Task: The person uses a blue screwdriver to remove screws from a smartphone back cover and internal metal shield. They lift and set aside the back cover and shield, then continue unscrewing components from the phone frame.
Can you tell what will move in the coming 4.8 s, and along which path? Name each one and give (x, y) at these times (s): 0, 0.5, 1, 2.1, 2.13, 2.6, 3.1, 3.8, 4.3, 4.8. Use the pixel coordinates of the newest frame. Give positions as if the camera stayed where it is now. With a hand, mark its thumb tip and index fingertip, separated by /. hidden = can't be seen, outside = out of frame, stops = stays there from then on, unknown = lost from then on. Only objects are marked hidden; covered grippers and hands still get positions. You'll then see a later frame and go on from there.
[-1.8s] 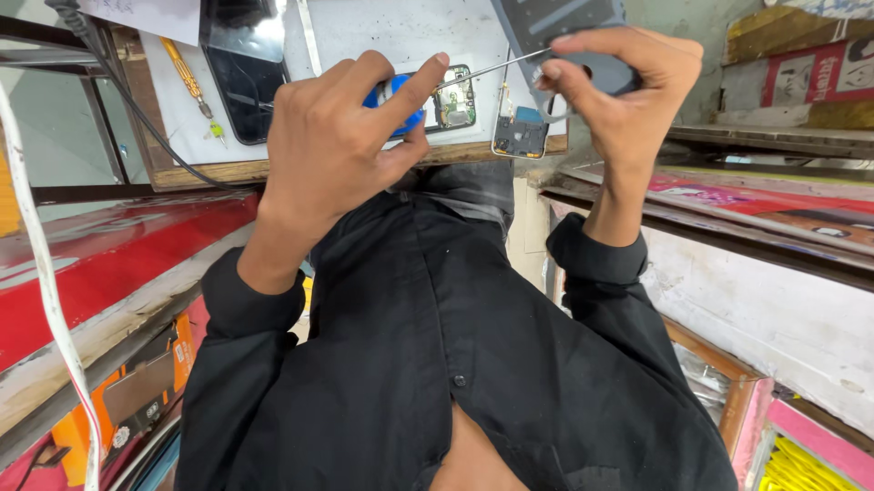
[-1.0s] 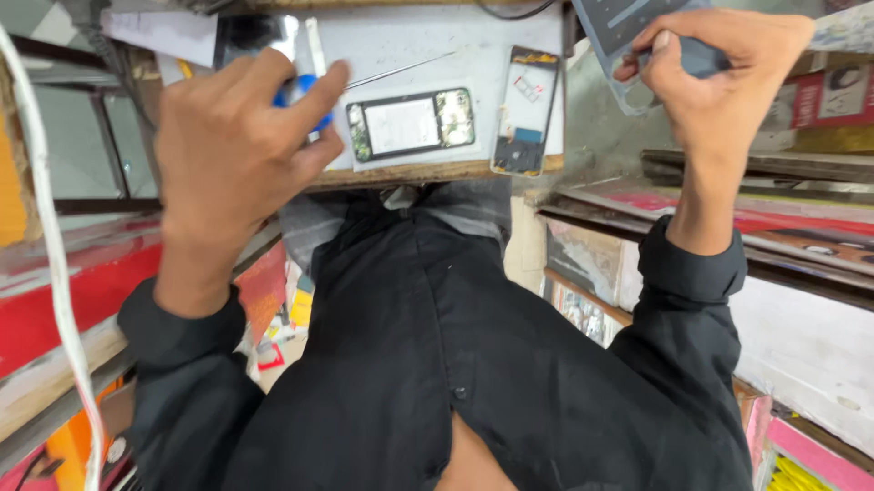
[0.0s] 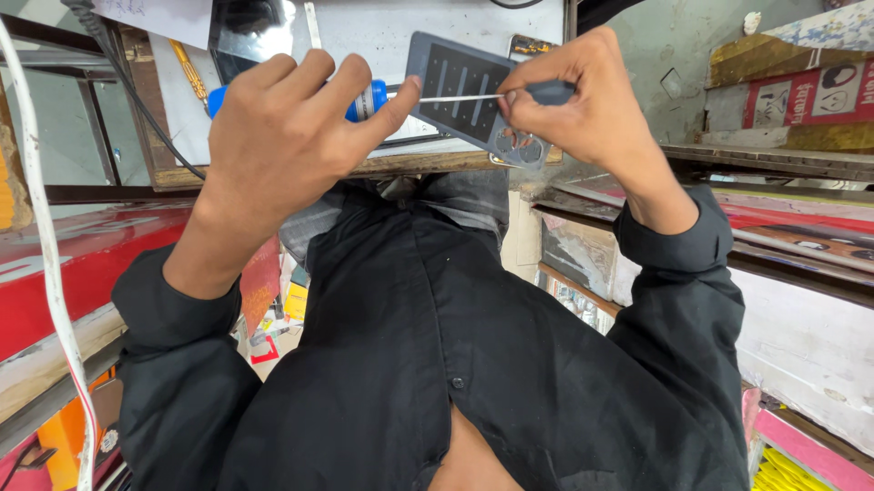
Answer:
blue electric screwdriver: (335, 101) (259, 65) (306, 83) (338, 114) (349, 115) (344, 64) (302, 59) (422, 186) (386, 162) (377, 155)
gray phone back cover: (478, 98) (597, 35) (561, 35) (513, 39) (499, 34) (464, 65) (493, 45) (528, 40) (525, 36) (516, 30)
left hand: (359, 105)/(407, 75) (317, 72)/(351, 45) (331, 84)/(388, 47) (399, 107)/(370, 76) (411, 109)/(379, 82) (403, 93)/(383, 46) outside (434, 191)/(430, 125) (405, 168)/(378, 96) (394, 163)/(367, 85)
right hand: (510, 94)/(502, 100) (607, 41)/(596, 55) (560, 59)/(562, 55) (501, 79)/(515, 74) (491, 81)/(506, 75) (630, 54)/outside (541, 68)/(516, 13) (609, 49)/(547, 6) (543, 62)/(543, 7) (530, 60)/(532, 11)

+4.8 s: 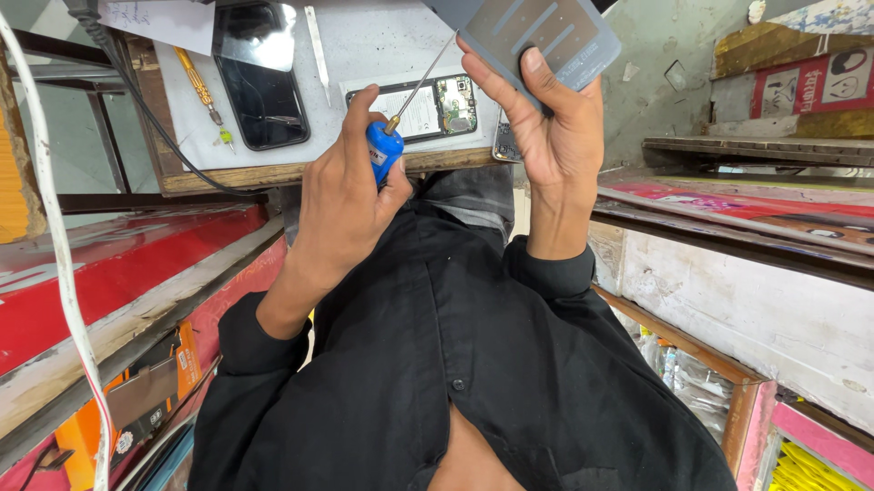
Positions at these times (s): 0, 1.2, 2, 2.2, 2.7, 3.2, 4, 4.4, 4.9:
blue electric screwdriver: (381, 154) (376, 149) (362, 142) (368, 145) (353, 138) (332, 141) (344, 135) (367, 155) (382, 166)
gray phone back cover: (516, 25) (513, 21) (509, 18) (510, 17) (505, 17) (518, 14) (412, 39) stops
left hand: (398, 162)/(369, 85) (391, 159)/(359, 77) (377, 149)/(339, 67) (379, 153)/(343, 71) (367, 144)/(326, 63) (353, 141)/(296, 72) (367, 142)/(334, 64) (382, 166)/(370, 91) (390, 182)/(387, 107)
right hand: (531, 54)/(532, 5) (536, 50)/(538, 10) (539, 49)/(528, 7) (539, 48)/(527, 9) (536, 52)/(530, 12) (530, 45)/(524, 16) (496, 24)/outside (498, 93)/(483, 80) (517, 118)/(511, 114)

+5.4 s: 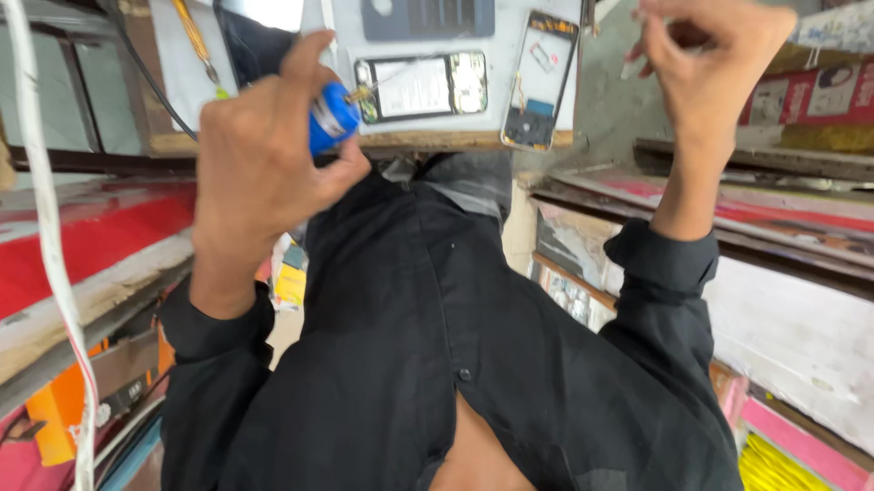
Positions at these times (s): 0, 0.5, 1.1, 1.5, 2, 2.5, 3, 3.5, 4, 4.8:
blue electric screwdriver: (328, 120) (386, 157) (364, 159) (363, 163) (367, 152) (322, 146) (345, 161) (361, 146) (346, 67) (418, 157)
phone frame with camera rings: (539, 82) (539, 82) (539, 82) (539, 82) (539, 82) (539, 82) (539, 82) (556, 87) (519, 44) (640, 3)
left hand: (339, 131)/(318, 47) (402, 179)/(404, 86) (381, 184)/(378, 92) (380, 183)/(374, 92) (381, 170)/(369, 82) (341, 159)/(317, 75) (367, 170)/(344, 103) (396, 153)/(378, 106) (410, 54)/(367, 29) (435, 131)/(435, 94)
right hand: (654, 14)/(649, 21) (527, 70)/(519, 60) (565, 65)/(560, 62) (517, 97)/(513, 95) (513, 84)/(513, 79) (615, 36)/(594, 56) (553, 79)/(578, 56) (533, 110)/(570, 62) (624, 74)/(504, 57) (522, 58)/outside

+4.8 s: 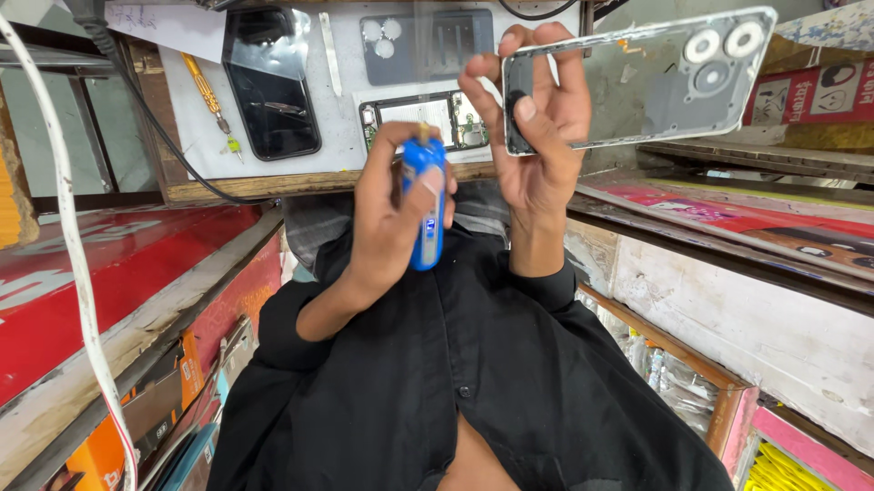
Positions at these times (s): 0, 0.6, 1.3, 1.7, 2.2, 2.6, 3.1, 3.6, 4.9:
blue electric screwdriver: (425, 198) (455, 210) (449, 209) (430, 224) (428, 224) (430, 225) (441, 230) (457, 226) (459, 218)
phone frame with camera rings: (635, 85) (628, 114) (643, 103) (654, 84) (656, 66) (653, 70) (664, 76) (655, 107) (630, 117)
left hand: (440, 174)/(439, 136) (472, 215)/(461, 159) (469, 215)/(455, 159) (443, 229)/(439, 173) (439, 231)/(438, 174) (443, 234)/(441, 178) (455, 241)/(453, 185) (474, 233)/(461, 187) (472, 227)/(457, 178)
right hand: (523, 101)/(538, 35) (525, 102)/(552, 48) (550, 102)/(545, 49) (610, 78)/(530, 58) (646, 66)/(528, 57) (649, 66)/(526, 55) (651, 64)/(538, 23) (603, 74)/(584, 25) (562, 73)/(586, 23)

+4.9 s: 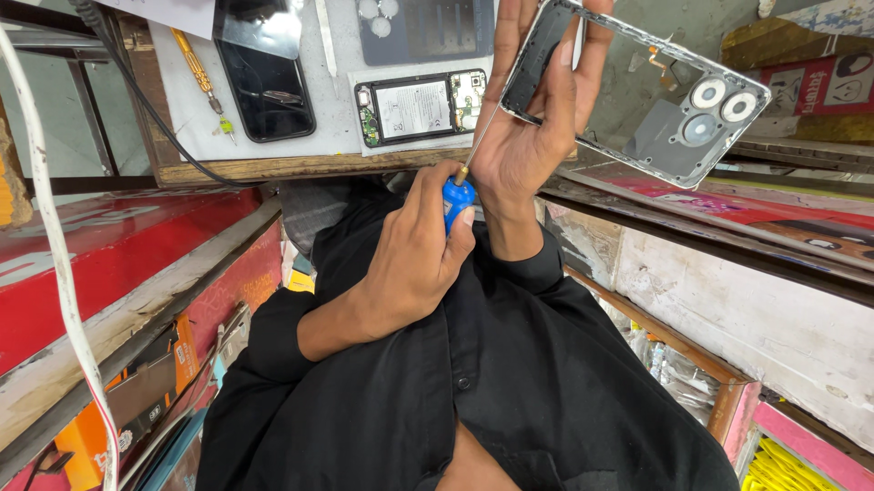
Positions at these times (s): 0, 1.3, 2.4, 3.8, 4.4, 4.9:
blue electric screwdriver: (456, 203) (456, 188) (456, 186) (454, 181) (448, 185) (434, 181)
phone frame with camera rings: (631, 93) (636, 93) (617, 104) (635, 99) (644, 84) (651, 73)
left hand: (469, 213)/(454, 163) (471, 197)/(451, 143) (476, 194)/(451, 143) (471, 192)/(451, 137) (465, 191)/(451, 132) (449, 186)/(447, 126)
right hand: (564, 52)/outside (554, 60)/(570, 15) (534, 70)/(555, 28) (552, 66)/(578, 23) (564, 65)/(578, 9) (548, 94)/(584, 47)

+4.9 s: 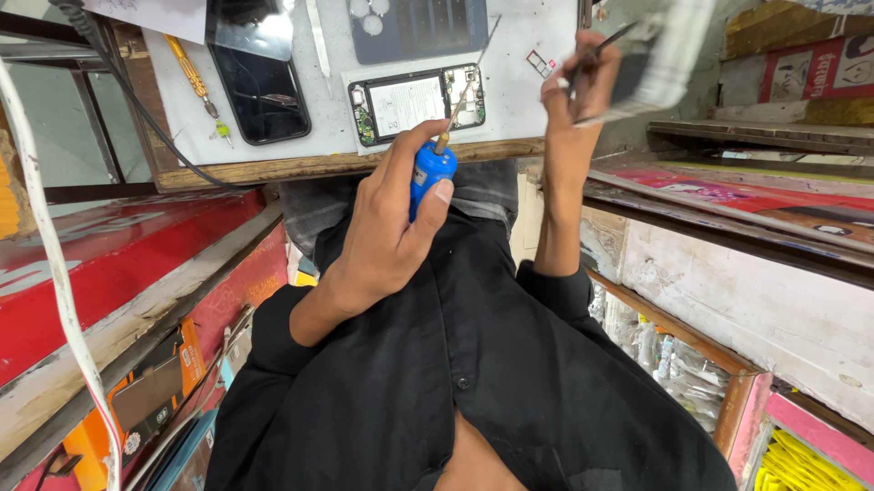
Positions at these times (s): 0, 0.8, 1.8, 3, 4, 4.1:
blue electric screwdriver: (430, 177) (421, 180) (393, 195) (385, 192) (378, 211) (293, 188)
phone frame with camera rings: (649, 61) (522, 88) stops
left hand: (445, 183)/(441, 122) (444, 187)/(442, 135) (412, 209)/(422, 156) (402, 202)/(418, 160) (397, 217)/(417, 171) (361, 193)/(373, 143)
right hand: (546, 86)/(580, 37) (538, 131)/(564, 70) (530, 146)/(532, 142) (518, 156)/(505, 156) (558, 167)/(552, 166) (605, 110)/(597, 123)

